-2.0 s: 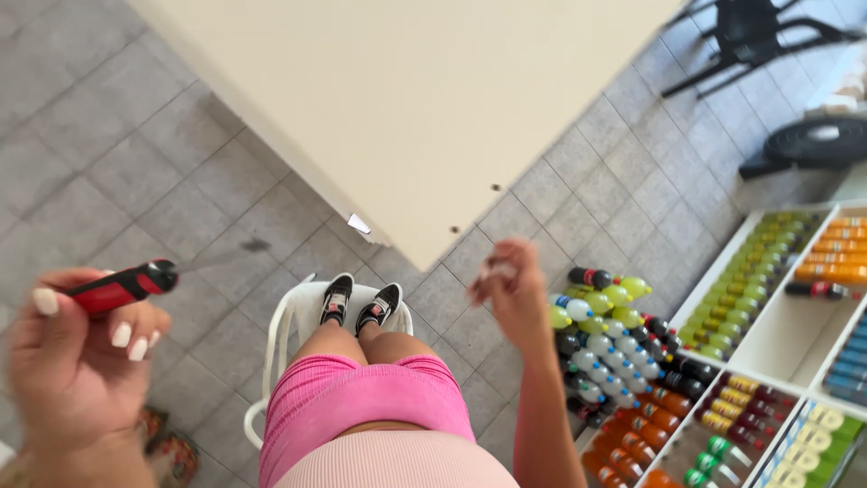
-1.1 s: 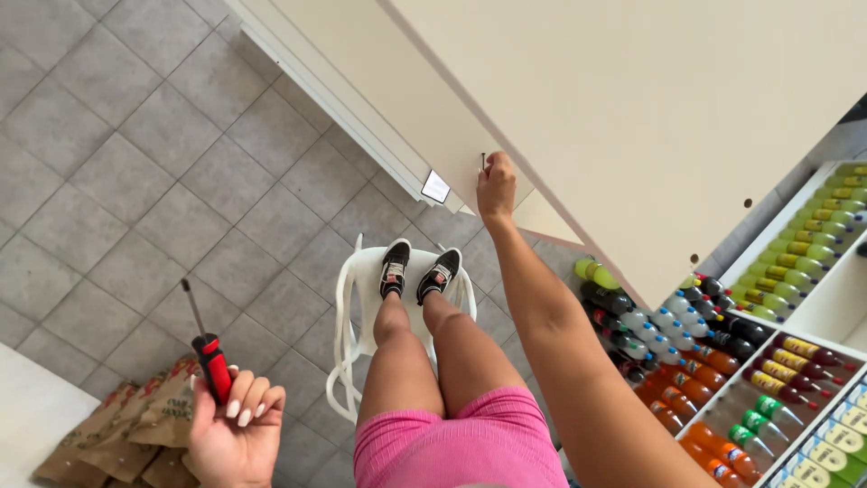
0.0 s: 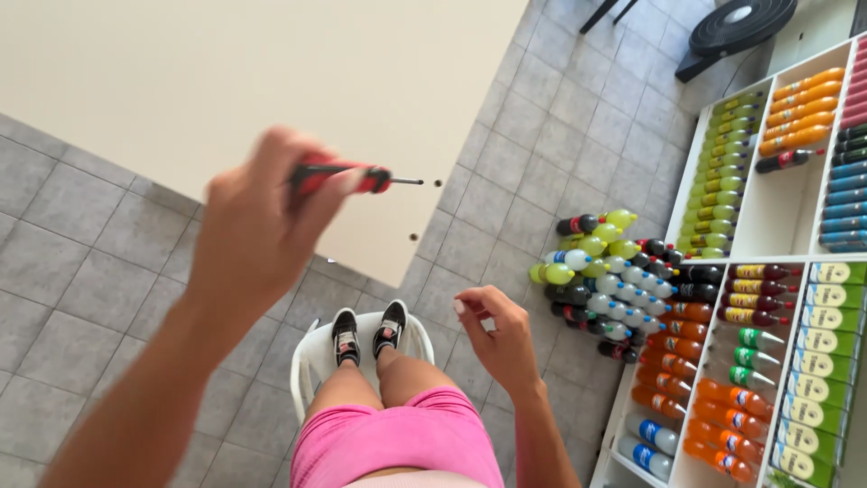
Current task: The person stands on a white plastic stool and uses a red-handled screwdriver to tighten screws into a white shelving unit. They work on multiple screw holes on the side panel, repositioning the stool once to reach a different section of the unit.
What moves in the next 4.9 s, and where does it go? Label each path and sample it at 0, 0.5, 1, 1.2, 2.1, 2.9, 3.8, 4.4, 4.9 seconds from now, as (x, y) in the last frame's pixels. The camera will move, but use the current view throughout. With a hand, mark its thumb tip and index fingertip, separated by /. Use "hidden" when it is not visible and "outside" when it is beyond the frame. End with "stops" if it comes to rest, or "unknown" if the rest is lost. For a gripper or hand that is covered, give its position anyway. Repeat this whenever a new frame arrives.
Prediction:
red and black screwdriver: (359, 179) (449, 144) (467, 159) (467, 157) hidden hidden hidden hidden hidden
left hand: (350, 176)/(326, 168) (464, 157)/(435, 148) (469, 172)/(446, 166) (469, 171)/(447, 166) (447, 141)/(448, 143) (490, 157)/(455, 154) (489, 150)/(473, 149) (449, 145)/(443, 156) (460, 126)/(464, 123)
right hand: (460, 305)/(457, 306) (516, 292)/(513, 294) (514, 264)/(511, 265) (515, 259)/(511, 261) (513, 235)/(510, 234) (488, 202)/(484, 149) (474, 201)/(482, 205) (472, 202)/(480, 202) (471, 210)/(479, 209)

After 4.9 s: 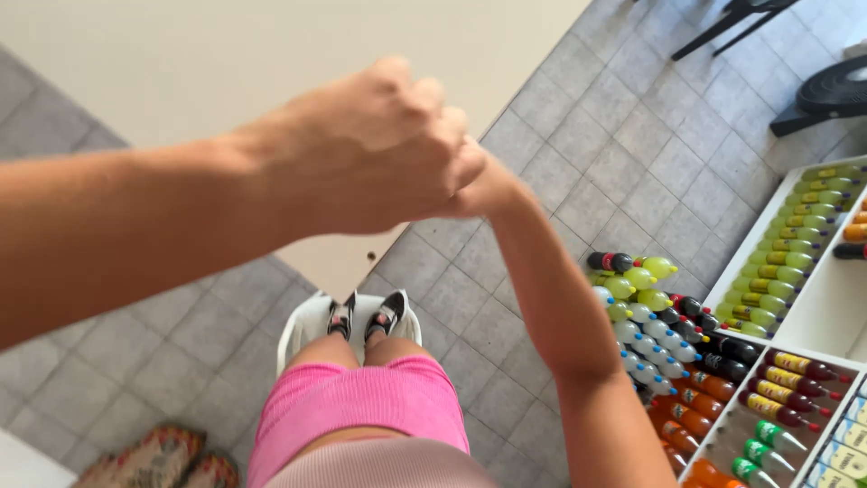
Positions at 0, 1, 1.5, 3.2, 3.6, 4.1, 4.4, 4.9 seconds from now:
left hand: (429, 166)/(438, 162) (423, 184)/(438, 187) (420, 182)/(439, 173) (458, 166)/(463, 170) (473, 202)/(475, 188) (406, 177)/(418, 194) (393, 217)/(442, 216) (355, 201)/(342, 205)
right hand: (466, 236)/(473, 238) (469, 223)/(478, 222) (472, 219)/(482, 216) (425, 210)/(442, 201) (399, 224)/(418, 211) (529, 234)/(527, 242) (430, 319)/(433, 326) (404, 319)/(412, 324)

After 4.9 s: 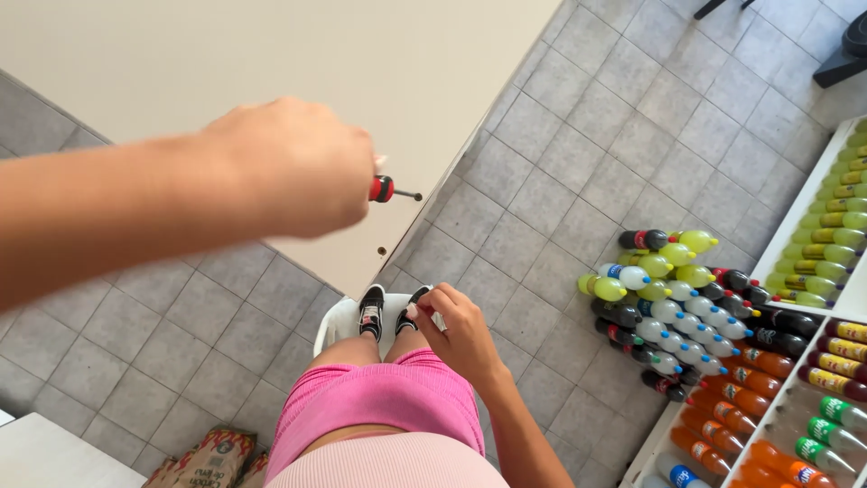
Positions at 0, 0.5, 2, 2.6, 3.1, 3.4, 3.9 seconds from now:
red and black screwdriver: (382, 188) hidden (406, 187) hidden hidden hidden hidden
left hand: (339, 191)/(331, 197) (406, 181)/(424, 178) (402, 145)/(371, 126) (395, 181)/(398, 198) (433, 189)/(442, 185) (417, 165)/(401, 176) (429, 203)/(435, 209)
right hand: (413, 308)/(422, 313) (419, 309)/(428, 314) (418, 317)/(425, 323) (425, 325)/(431, 332) (432, 319)/(440, 327) (423, 315)/(422, 305) (432, 311)/(412, 319)

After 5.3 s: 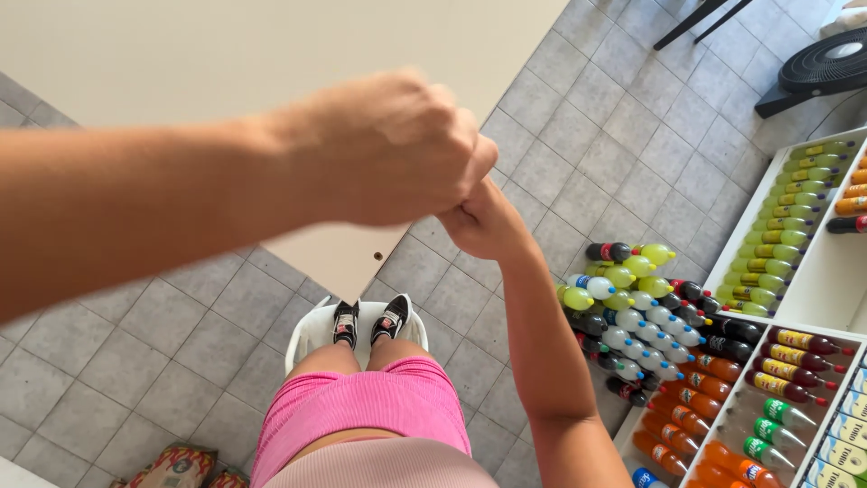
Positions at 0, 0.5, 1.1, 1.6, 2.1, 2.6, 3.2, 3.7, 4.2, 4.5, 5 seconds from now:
left hand: (449, 163)/(440, 164) (440, 176)/(453, 171) (479, 186)/(437, 187) (490, 211)/(417, 181) (417, 187)/(448, 176) (445, 202)/(438, 178) (392, 175)/(378, 178) (410, 205)/(408, 188) (428, 210)/(409, 184) (430, 185)/(431, 195) (421, 179)/(416, 194)
right hand: (448, 195)/(466, 207) (464, 205)/(467, 212) (451, 197)/(454, 197) (413, 156)/(427, 154) (418, 152)/(468, 141) (433, 149)/(439, 135) (422, 181)/(408, 206) (402, 174)/(393, 165) (384, 161)/(428, 151) (450, 193)/(439, 193) (383, 198)/(423, 168)

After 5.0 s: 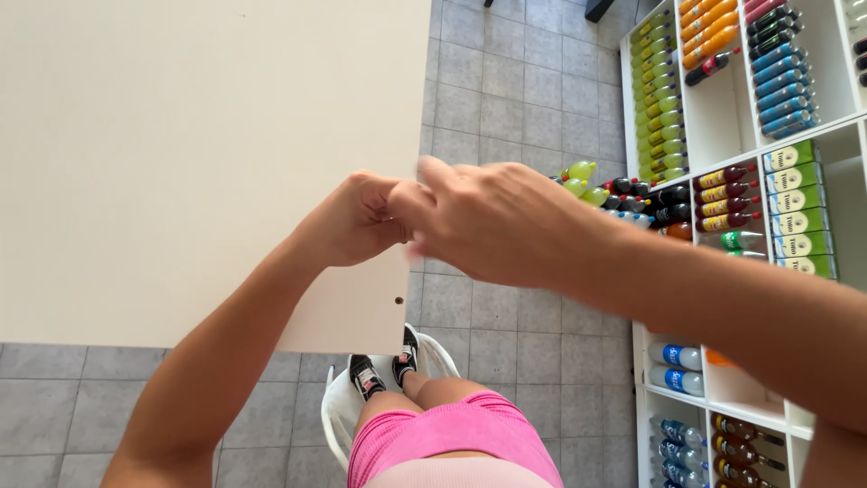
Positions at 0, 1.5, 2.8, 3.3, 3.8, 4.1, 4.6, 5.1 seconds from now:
red and black screwdriver: hidden hidden hidden hidden hidden hidden (517, 243) (583, 294)
left hand: (414, 220)/(419, 233) (438, 237)/(445, 210) (431, 230)/(433, 212) (415, 231)/(424, 217) (422, 227)/(433, 223) (451, 256)/(448, 219) (410, 235)/(416, 243) (426, 240)/(393, 240)
right hand: (405, 252)/(427, 210) (452, 221)/(444, 226) (406, 224)/(425, 223) (453, 235)/(417, 248) (445, 228)/(427, 244) (432, 213)/(410, 201) (556, 236)/(536, 236) (618, 292)/(621, 285)

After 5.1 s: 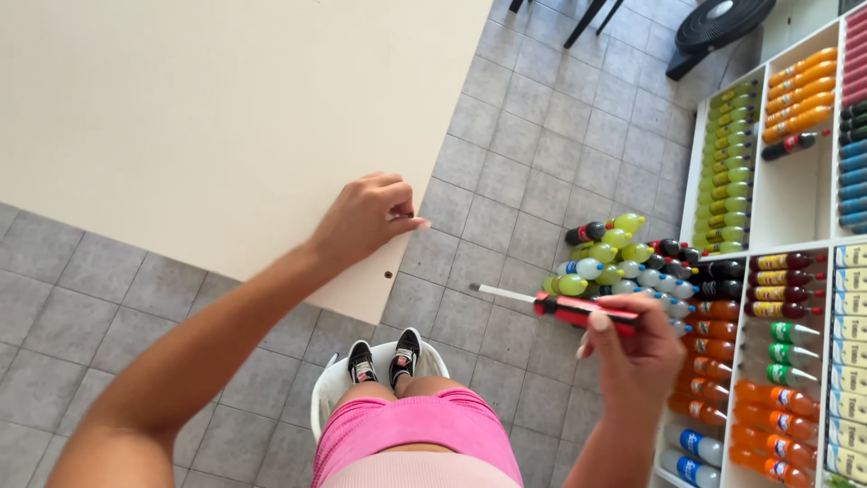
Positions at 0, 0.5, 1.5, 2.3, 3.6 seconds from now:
red and black screwdriver: (562, 308) (541, 332) (523, 346) (516, 348) (475, 359)
left hand: (427, 227)/(396, 218) (420, 204)/(395, 213) (419, 202)/(392, 216) (423, 196)/(385, 220) (205, 312)/(213, 323)
right hand: (596, 312)/(602, 307) (568, 327)/(570, 325) (545, 336)/(549, 339) (536, 338)/(542, 342) (481, 339)/(489, 342)

